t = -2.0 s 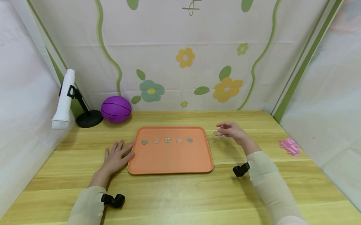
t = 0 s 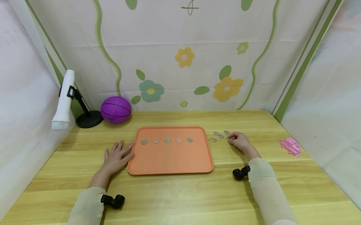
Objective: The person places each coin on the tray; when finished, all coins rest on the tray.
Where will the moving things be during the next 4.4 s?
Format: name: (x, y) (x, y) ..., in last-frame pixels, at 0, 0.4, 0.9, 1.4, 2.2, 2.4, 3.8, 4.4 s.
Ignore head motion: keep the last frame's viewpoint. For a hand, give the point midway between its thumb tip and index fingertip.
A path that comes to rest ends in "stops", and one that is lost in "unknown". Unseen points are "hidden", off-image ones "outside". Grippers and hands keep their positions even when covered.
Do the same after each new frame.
silver coin: (228, 139) (229, 139) (225, 139) (214, 134) (178, 134) (167, 139) (141, 156) (141, 156)
right hand: (229, 140) (230, 141) (225, 139) (215, 134) (178, 134) (167, 139) (139, 156) (144, 150)

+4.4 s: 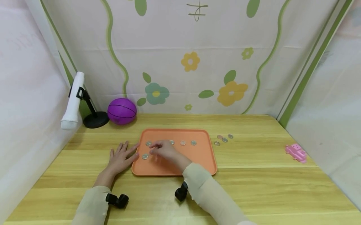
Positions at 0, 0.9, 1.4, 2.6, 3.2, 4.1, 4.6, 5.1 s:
gold coin: (217, 144) (217, 144) (217, 144) (217, 144) (217, 143) (218, 143) (217, 140) (208, 132)
right hand: (148, 151) (187, 129) (210, 126) (218, 141) (217, 143) (218, 144) (217, 141) (208, 132)

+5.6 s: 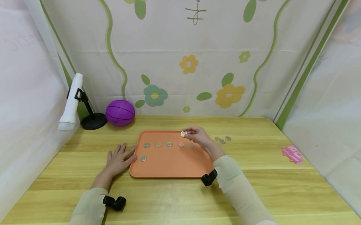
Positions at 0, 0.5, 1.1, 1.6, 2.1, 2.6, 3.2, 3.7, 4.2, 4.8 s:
gold coin: (183, 134) (163, 142) (155, 154) (156, 157) stops
right hand: (184, 134) (163, 142) (155, 153) (155, 157) (156, 155) (166, 143) (199, 131) (224, 133) (234, 136) (232, 136)

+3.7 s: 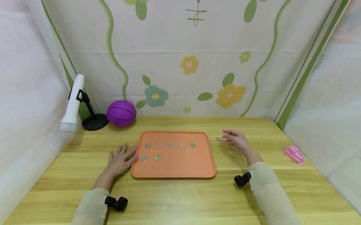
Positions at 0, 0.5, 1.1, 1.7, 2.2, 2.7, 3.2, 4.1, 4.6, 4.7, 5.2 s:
silver coin: (229, 138) (229, 138) (229, 138) (229, 138) (228, 137) (229, 140) (229, 140) (213, 134) (182, 142) (177, 144) (170, 152)
right hand: (225, 133) (235, 136) (233, 136) (230, 138) (229, 138) (230, 140) (231, 141) (213, 133) (183, 141) (177, 144) (170, 152)

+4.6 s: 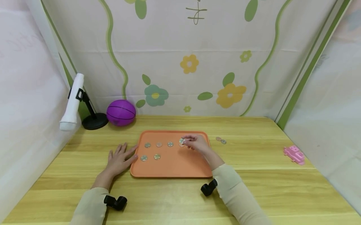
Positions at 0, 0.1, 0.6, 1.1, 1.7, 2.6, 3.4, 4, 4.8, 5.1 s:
silver coin: (182, 141) (177, 144) (170, 152) (169, 155) stops
right hand: (182, 141) (177, 144) (170, 152) (168, 155) (179, 147) (222, 131) (226, 140) (225, 142) (224, 142) (218, 140)

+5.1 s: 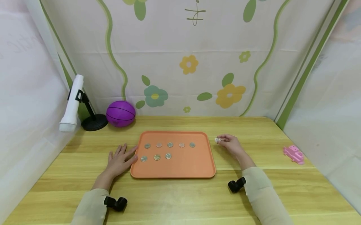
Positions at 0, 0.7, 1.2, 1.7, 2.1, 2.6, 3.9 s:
silver coin: (217, 140) (189, 148) (182, 154) stops
right hand: (217, 141) (189, 149) (182, 155) (182, 154) (198, 141) (217, 133) (218, 139)

